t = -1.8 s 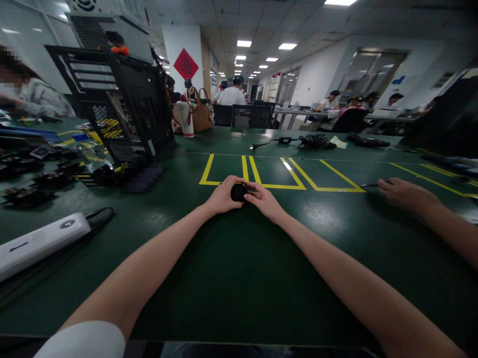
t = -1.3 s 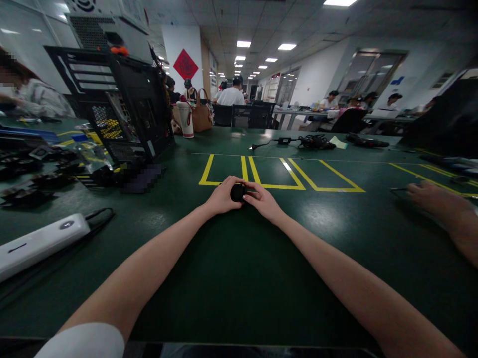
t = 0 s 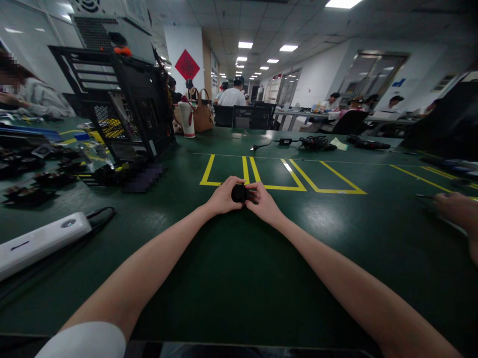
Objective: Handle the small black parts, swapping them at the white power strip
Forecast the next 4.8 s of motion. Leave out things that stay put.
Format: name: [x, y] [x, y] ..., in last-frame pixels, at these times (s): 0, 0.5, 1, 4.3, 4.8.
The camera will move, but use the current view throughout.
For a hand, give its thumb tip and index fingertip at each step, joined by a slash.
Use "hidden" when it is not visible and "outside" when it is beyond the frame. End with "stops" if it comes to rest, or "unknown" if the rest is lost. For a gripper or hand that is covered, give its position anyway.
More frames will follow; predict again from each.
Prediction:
small black plastic part: hidden hidden hidden [69, 270] [191, 208]
right hand: [246, 202]/[246, 190] [247, 202]/[247, 188] [252, 202]/[257, 185] [60, 286]/[85, 255] [198, 215]/[196, 202]

